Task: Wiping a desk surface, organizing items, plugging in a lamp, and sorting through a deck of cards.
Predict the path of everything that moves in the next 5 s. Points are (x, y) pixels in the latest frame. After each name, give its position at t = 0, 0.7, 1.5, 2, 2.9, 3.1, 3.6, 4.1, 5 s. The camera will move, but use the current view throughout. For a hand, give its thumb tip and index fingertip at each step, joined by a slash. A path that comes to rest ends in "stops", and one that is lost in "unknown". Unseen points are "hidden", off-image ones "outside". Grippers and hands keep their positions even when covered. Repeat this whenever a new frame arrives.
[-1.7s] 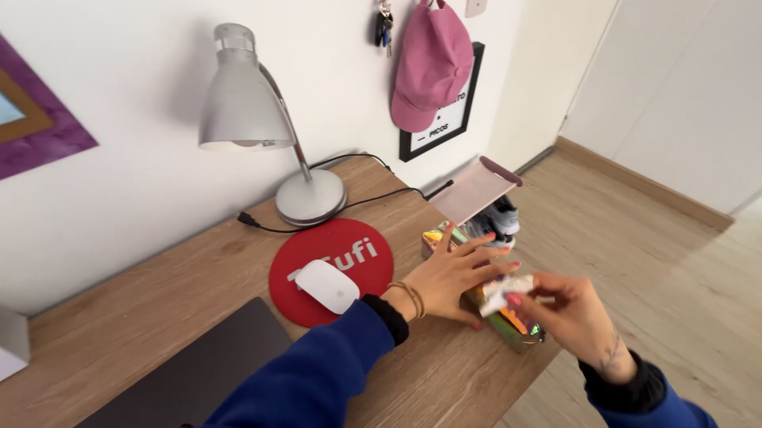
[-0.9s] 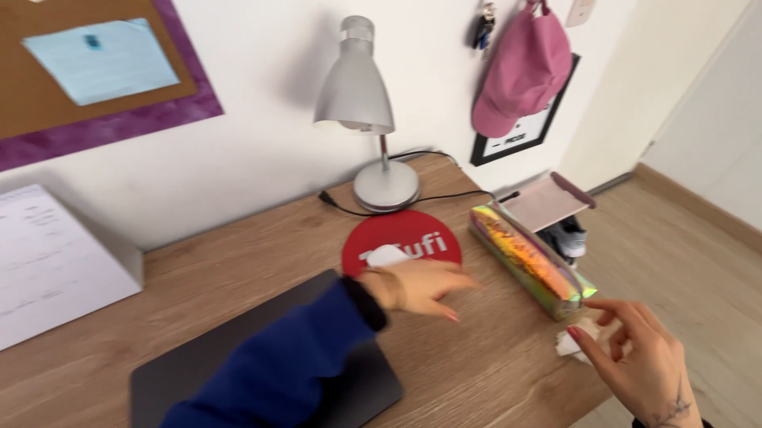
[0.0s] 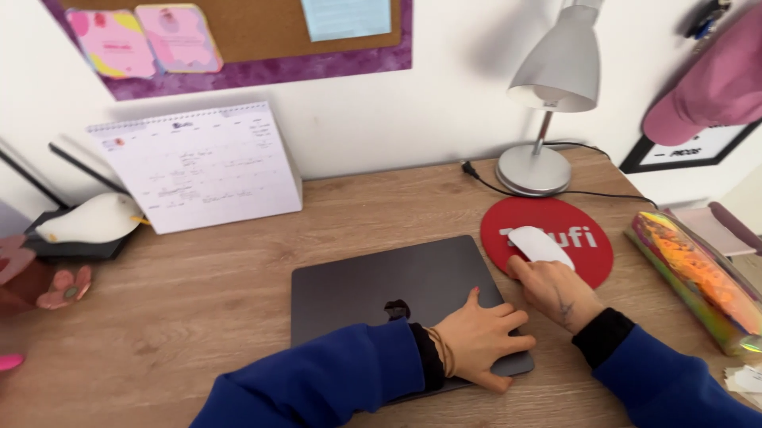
dark gray laptop: (399, 311) (325, 321) (363, 304) (371, 304) (362, 298) stops
round red mouse pad: (547, 241) (540, 300) (542, 290) stops
white computer mouse: (542, 247) (544, 310) (539, 302) stops
black lamp power cord: (571, 193) (571, 193) (571, 193) (571, 193) (571, 193) (571, 193) (614, 137) (703, 142) (683, 94)
left hand: (511, 384)/(527, 342) (272, 372)/(270, 270) (309, 355)/(278, 279) (302, 319)/(278, 274) (573, 90)/(573, 36) (587, 111)/(595, 71) (625, 140)/(629, 94) (719, 214)/(705, 231) (29, 61)/(10, 25)
right hand: (533, 283)/(522, 280) (540, 367)/(545, 304) (524, 354)/(545, 267) (459, 380)/(460, 304) (603, 106)/(603, 75) (563, 191)/(556, 171) (609, 155)/(595, 157) (682, 109)/(671, 52) (701, 126)/(693, 130)

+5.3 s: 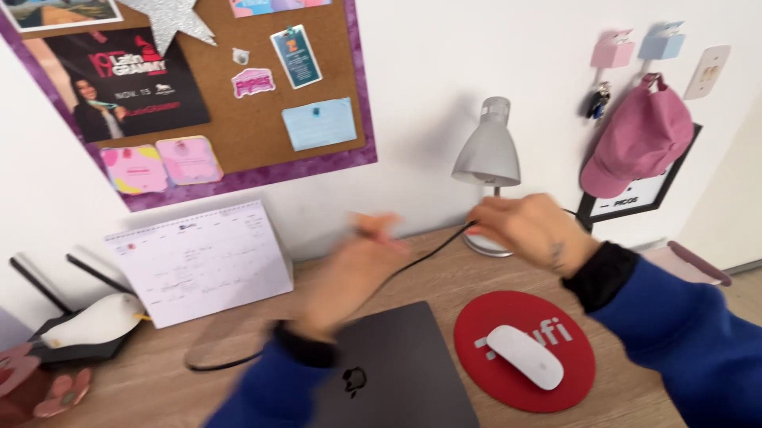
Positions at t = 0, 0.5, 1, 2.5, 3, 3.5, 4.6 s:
silver desk lamp: (491, 166) (491, 166) (491, 166) (503, 178) (526, 176) (539, 175) (538, 138)
black lamp power cord: (423, 257) (400, 242) (365, 227) (338, 214) (301, 246) (337, 295) (398, 269)
left hand: (372, 240)/(365, 234) (286, 259)/(294, 273) (222, 272)/(258, 294) (201, 268)/(205, 277) (152, 301)/(156, 310) (209, 297)/(208, 293) (461, 221)/(458, 224)
right hand: (472, 227)/(476, 222) (531, 278)/(544, 289) (581, 196)/(571, 192) (491, 138)/(490, 115) (522, 124)/(539, 106) (528, 130)/(549, 103) (491, 202)/(488, 193)

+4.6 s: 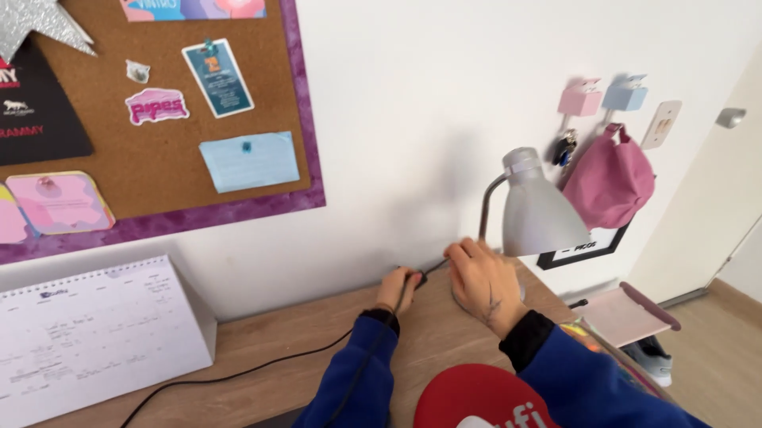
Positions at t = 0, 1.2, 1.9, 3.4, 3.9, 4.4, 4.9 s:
black lamp power cord: (345, 338) (264, 344) (243, 352) (282, 321) (292, 313) (288, 316) (205, 360)
left hand: (421, 271)/(417, 273) (358, 272)/(360, 284) (321, 238)/(335, 245) (366, 298)/(372, 296) (370, 304)/(373, 282) (389, 296)/(384, 282) (397, 275)/(403, 245)
right hand: (456, 265)/(453, 254) (389, 290)/(382, 268) (428, 292)/(420, 269) (393, 269)/(401, 282) (407, 272)/(407, 273) (425, 281)/(417, 268) (391, 284)/(384, 313)

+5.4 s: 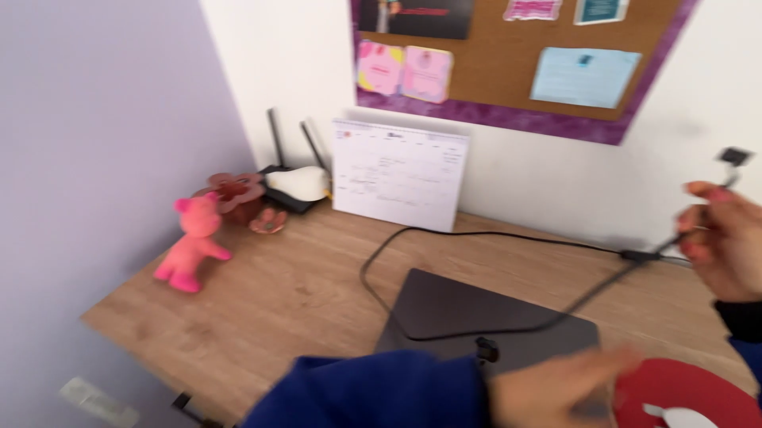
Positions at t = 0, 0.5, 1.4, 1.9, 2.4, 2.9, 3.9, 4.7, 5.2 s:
black lamp power cord: (399, 235) (302, 264) (300, 219) (201, 190) (259, 102) (250, 103) (200, 103) (217, 124) (237, 146)
left hand: (605, 418)/(632, 349) (348, 343)/(390, 310) (133, 374)/(191, 339) outside outside/(8, 179) (79, 151)/(97, 158) (147, 147)/(164, 141) (180, 183)/(193, 169) (185, 189)/(190, 186)
right hand: (706, 197)/(687, 193) (444, 303)/(432, 311) (373, 262)/(369, 229) (424, 216)/(413, 211) (480, 136)/(468, 129) (420, 143)/(430, 139) (258, 159)/(250, 143) (195, 146)/(209, 136) (250, 101)/(256, 95)

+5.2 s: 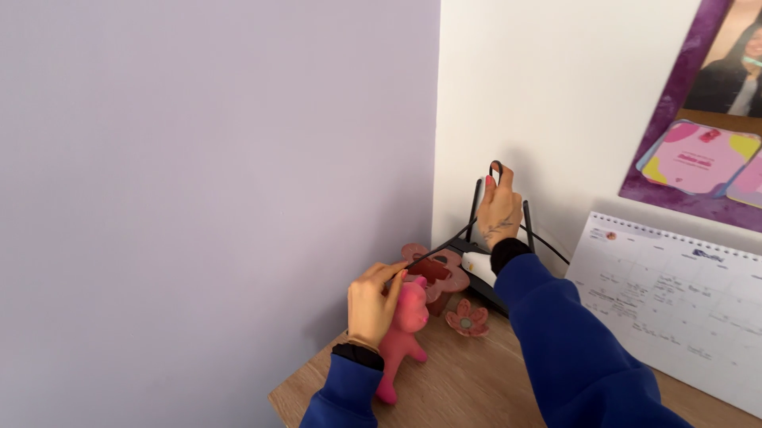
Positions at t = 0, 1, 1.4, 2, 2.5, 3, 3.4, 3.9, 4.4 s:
black lamp power cord: (467, 228) (440, 175) (436, 175) (415, 233) (380, 297) (371, 305) (363, 318) (376, 311) (359, 328)
left hand: (404, 271)/(408, 267) (330, 259)/(334, 260) (352, 267)/(356, 263) (351, 294)/(362, 284) (341, 319)/(347, 315) (344, 333)/(353, 320) (313, 357)/(317, 349) (308, 375)/(318, 364) (300, 370)/(306, 362)
right hand: (491, 177)/(493, 169) (494, 202)/(493, 164) (487, 186)/(483, 168) (478, 200)/(478, 180) (442, 239)/(435, 236) (465, 343)/(459, 335) (454, 410)/(448, 407) outside outside

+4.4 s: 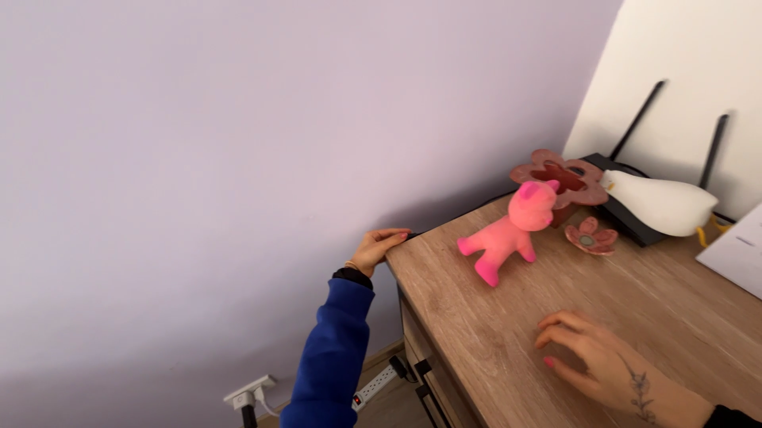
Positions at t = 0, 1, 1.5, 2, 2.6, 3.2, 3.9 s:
black lamp power cord: (464, 213) (480, 217) (482, 213) (500, 184) (571, 162) (561, 149) (513, 231)
pink bear figurine: (511, 232) (511, 232) (511, 232) (511, 232) (517, 216) (490, 225) (483, 215)
left hand: (406, 234)/(410, 231) (436, 253)/(436, 238) (442, 250)/(446, 229) (466, 209)/(458, 201) (555, 229)/(544, 192) (515, 254)/(483, 213) (505, 242)/(479, 206)
right hand: (548, 358)/(538, 353) (555, 388)/(533, 351) (547, 322)/(538, 300) (506, 279)/(502, 260) (551, 189)/(554, 171) (562, 211)/(561, 191) (521, 249)/(504, 234)

